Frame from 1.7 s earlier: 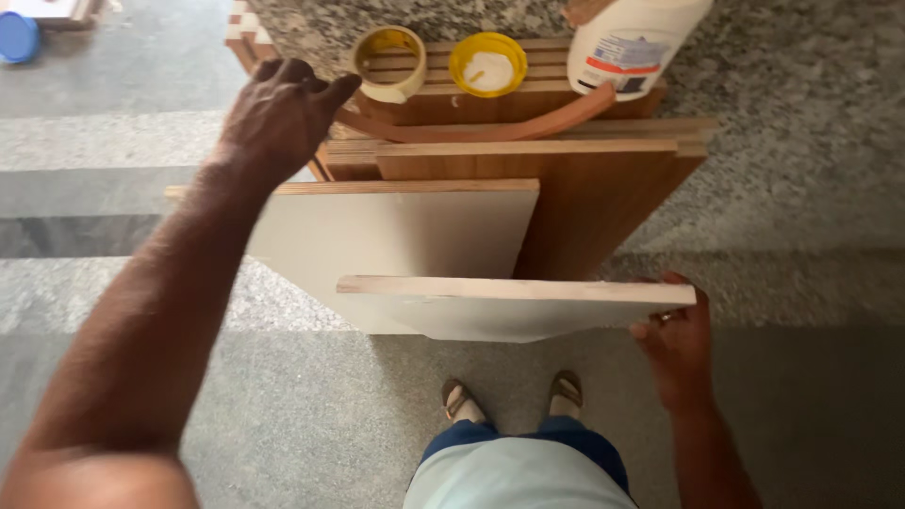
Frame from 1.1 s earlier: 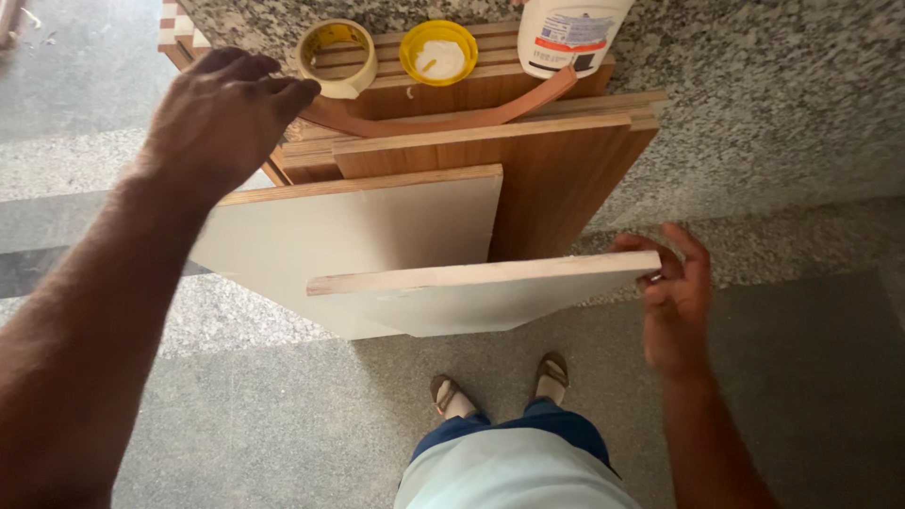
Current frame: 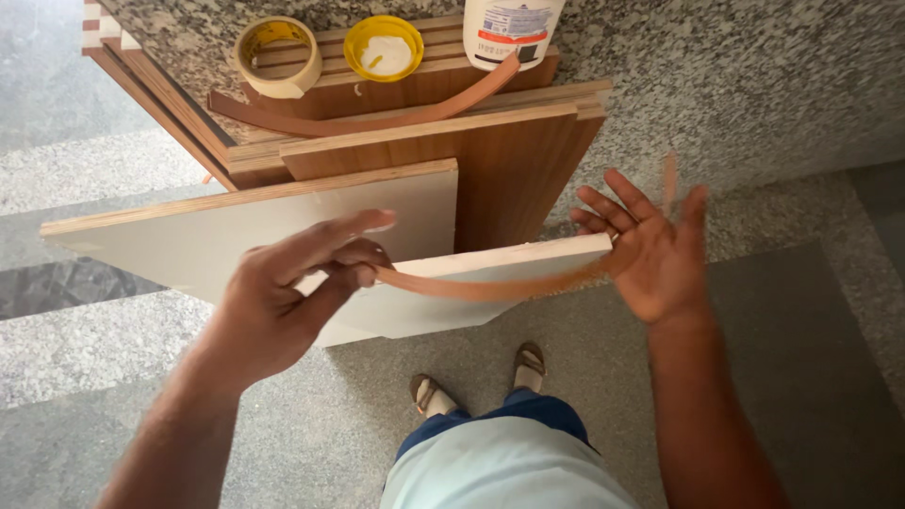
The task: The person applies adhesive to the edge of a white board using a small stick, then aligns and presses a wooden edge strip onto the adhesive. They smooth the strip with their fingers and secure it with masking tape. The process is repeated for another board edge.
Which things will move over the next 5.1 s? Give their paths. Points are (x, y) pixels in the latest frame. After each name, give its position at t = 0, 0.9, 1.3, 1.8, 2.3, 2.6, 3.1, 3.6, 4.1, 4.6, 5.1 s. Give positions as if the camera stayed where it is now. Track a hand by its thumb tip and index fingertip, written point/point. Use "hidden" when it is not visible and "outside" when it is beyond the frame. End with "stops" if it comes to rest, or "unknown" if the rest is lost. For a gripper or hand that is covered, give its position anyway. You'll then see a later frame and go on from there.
wood-grain edge strip: (520, 290) (467, 259) (466, 263) (459, 264) (473, 260) (479, 256) (479, 256) (471, 256) (472, 257) (479, 258) (487, 267)
left hand: (365, 277)/(381, 217) (273, 281)/(265, 243) (271, 292)/(263, 260) (281, 287)/(267, 254) (319, 307)/(315, 265) (324, 309)/(327, 267) (321, 300)/(331, 247) (546, 337)/(528, 247) (552, 347)/(504, 256) (382, 332)/(310, 282) (363, 358)/(300, 287)
right hand: (705, 191)/(611, 176) (629, 227)/(615, 216) (623, 231)/(614, 219) (618, 225)/(610, 216) (620, 262)/(616, 229) (622, 259)/(619, 229) (624, 256)/(623, 229) (627, 256)/(629, 230) (637, 254)/(635, 228) (642, 253)/(639, 227) (423, 367)/(394, 292)

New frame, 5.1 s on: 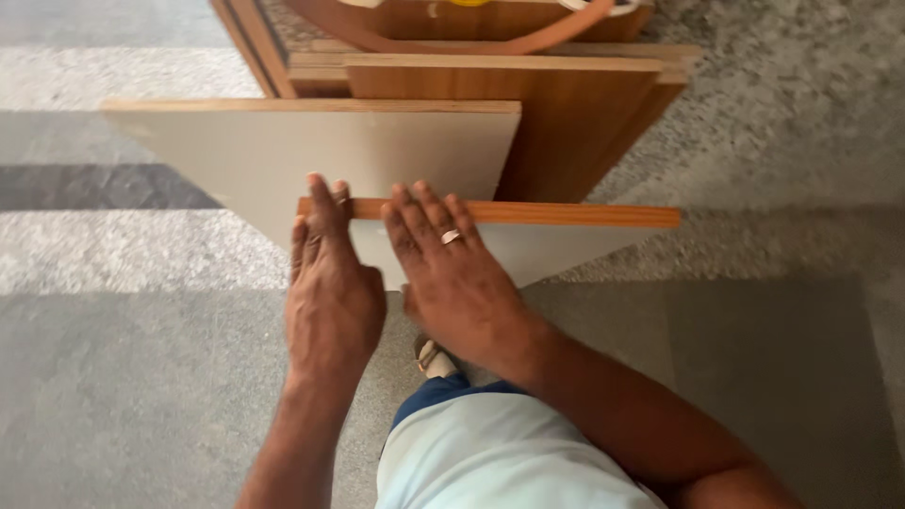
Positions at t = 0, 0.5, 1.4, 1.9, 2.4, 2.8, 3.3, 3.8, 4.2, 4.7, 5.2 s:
wood-grain edge strip: (489, 212) (494, 212) (503, 214) (486, 204) (506, 201) (510, 201) (508, 191) (507, 198) (506, 209) (507, 211) (513, 224)
left hand: (353, 267)/(305, 180) (374, 268)/(326, 184) (468, 269)/(476, 194) (356, 261)/(300, 186) (460, 268)/(451, 189) (370, 255)/(323, 178) (442, 257)/(421, 173) (501, 267)/(500, 193) (335, 264)/(275, 195) (375, 269)/(344, 190) (368, 280)/(328, 202)
right hand: (407, 288)/(392, 204) (582, 264)/(651, 182) (509, 261)/(518, 184) (579, 259)/(634, 177) (471, 258)/(478, 184) (617, 244)/(673, 175) (490, 252)/(526, 172) (493, 264)/(521, 185) (497, 270)/(527, 195) (408, 288)/(408, 196) (646, 263)/(698, 205)

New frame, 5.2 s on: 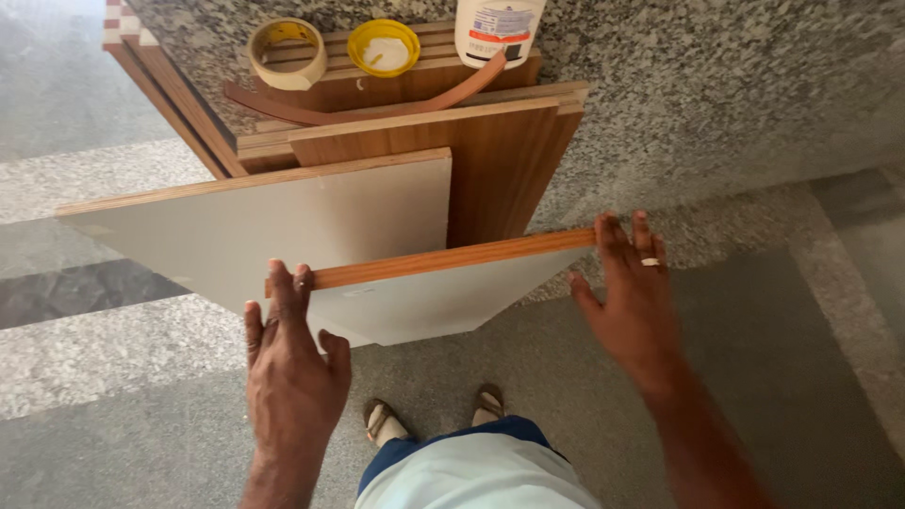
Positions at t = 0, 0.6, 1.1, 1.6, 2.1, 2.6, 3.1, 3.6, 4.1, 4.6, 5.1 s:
left hand: (320, 335)/(268, 268) (377, 325)/(370, 268) (402, 317)/(378, 244) (318, 316)/(265, 258) (413, 306)/(392, 238) (315, 299)/(279, 242) (299, 286)/(304, 224) stops
right hand: (573, 273)/(603, 216) (504, 284)/(513, 222) (427, 309)/(420, 242) (550, 264)/(574, 208) (447, 294)/(455, 233) (571, 255)/(581, 212) (581, 244)/(579, 221) (583, 248)/(582, 224) (527, 264)/(523, 234) (535, 289)/(547, 211) (518, 299)/(552, 215)

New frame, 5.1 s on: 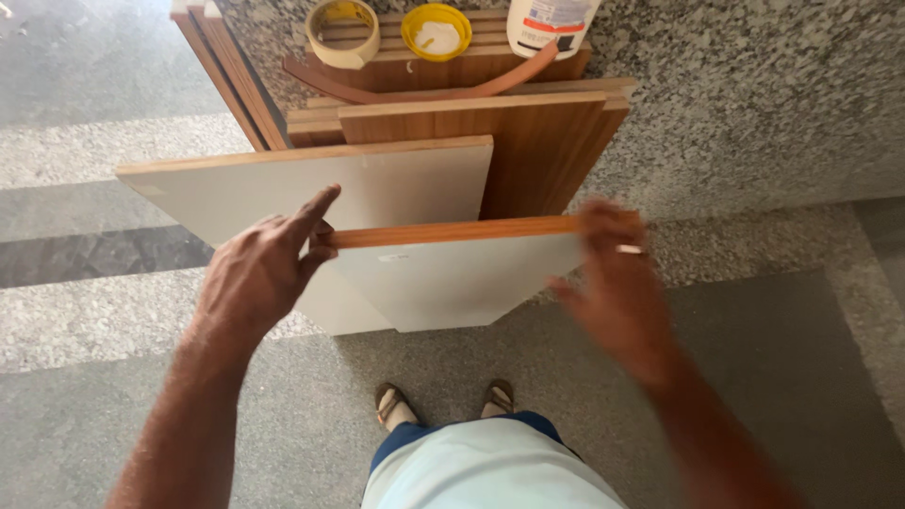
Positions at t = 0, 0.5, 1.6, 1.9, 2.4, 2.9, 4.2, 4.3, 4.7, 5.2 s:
wood-grain edge strip: (475, 229) (472, 229) (475, 227) (478, 234) (481, 237) (465, 253) stops
masking tape roll: (342, 33) (342, 33) (342, 33) (342, 33) (329, 11) (364, 303) (352, 301) (356, 301) (367, 300) (367, 295)
left hand: (330, 253)/(336, 194) (330, 254)/(334, 192) (336, 254)/(348, 189) (329, 89)/(331, 45) (338, 49)/(327, 16) (386, 325)/(373, 295) (349, 291)/(359, 282) (352, 291)/(367, 288) (358, 279)/(384, 305) (358, 270)/(383, 302)
right hand: (544, 287)/(586, 205) (375, 305)/(385, 213) (627, 231)/(627, 205) (552, 259)/(551, 217) (442, 251)/(443, 205) (375, 291)/(372, 258) (344, 214)/(361, 207) (345, 224)/(360, 218) (352, 248)/(362, 261) (341, 269)/(354, 241)

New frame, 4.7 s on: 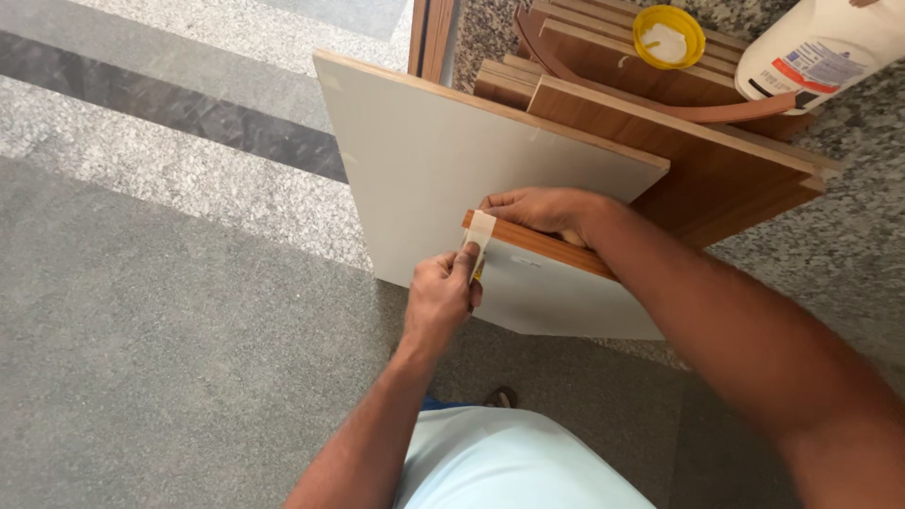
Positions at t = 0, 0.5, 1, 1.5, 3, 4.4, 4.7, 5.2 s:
masking tape roll: (474, 269) (476, 264) (476, 268) (473, 267) (505, 285) (526, 321) (547, 295) (547, 287)
left hand: (472, 245)/(482, 280) (477, 238)/(483, 277) (475, 241)/(485, 277) (462, 243)/(478, 272) (513, 274)/(516, 292) (532, 301)/(530, 323) (560, 324)/(564, 322) (559, 285)/(561, 307)
right hand: (476, 214)/(475, 229) (474, 231)/(490, 209) (475, 230)/(490, 212) (467, 237)/(502, 226) (524, 211)/(534, 212) (514, 252)/(546, 224) (563, 288)/(573, 263) (585, 211)/(582, 213)

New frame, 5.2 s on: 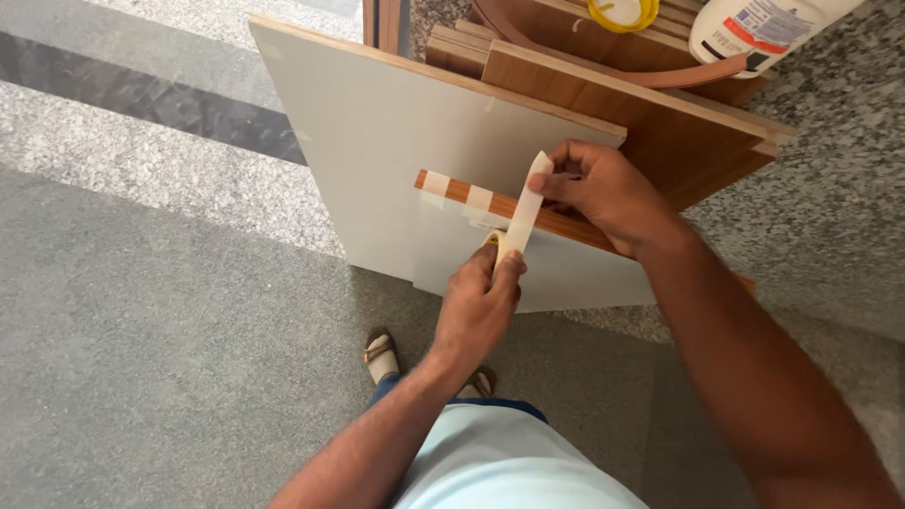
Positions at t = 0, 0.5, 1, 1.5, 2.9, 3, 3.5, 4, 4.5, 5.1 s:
masking tape roll: (501, 256) (504, 262) (503, 252) (524, 290) (544, 281) (545, 278) (540, 275) (588, 275) (595, 282) (582, 285)
left hand: (514, 254)/(518, 276) (507, 240)/(514, 276) (503, 236)/(514, 269) (538, 298)/(546, 299) (545, 253)/(553, 293) (546, 251)/(553, 291) (533, 273)/(550, 285) (608, 302)/(612, 307) (601, 281)/(612, 305) (588, 263)/(588, 302)
right hand: (536, 177)/(536, 180) (508, 211)/(500, 211) (503, 229)/(535, 216) (522, 236)/(529, 177) (543, 215)/(536, 213) (556, 207)/(555, 212) (536, 248)/(575, 223) (603, 271)/(614, 249) (617, 208)/(622, 208) (609, 209)/(594, 220)

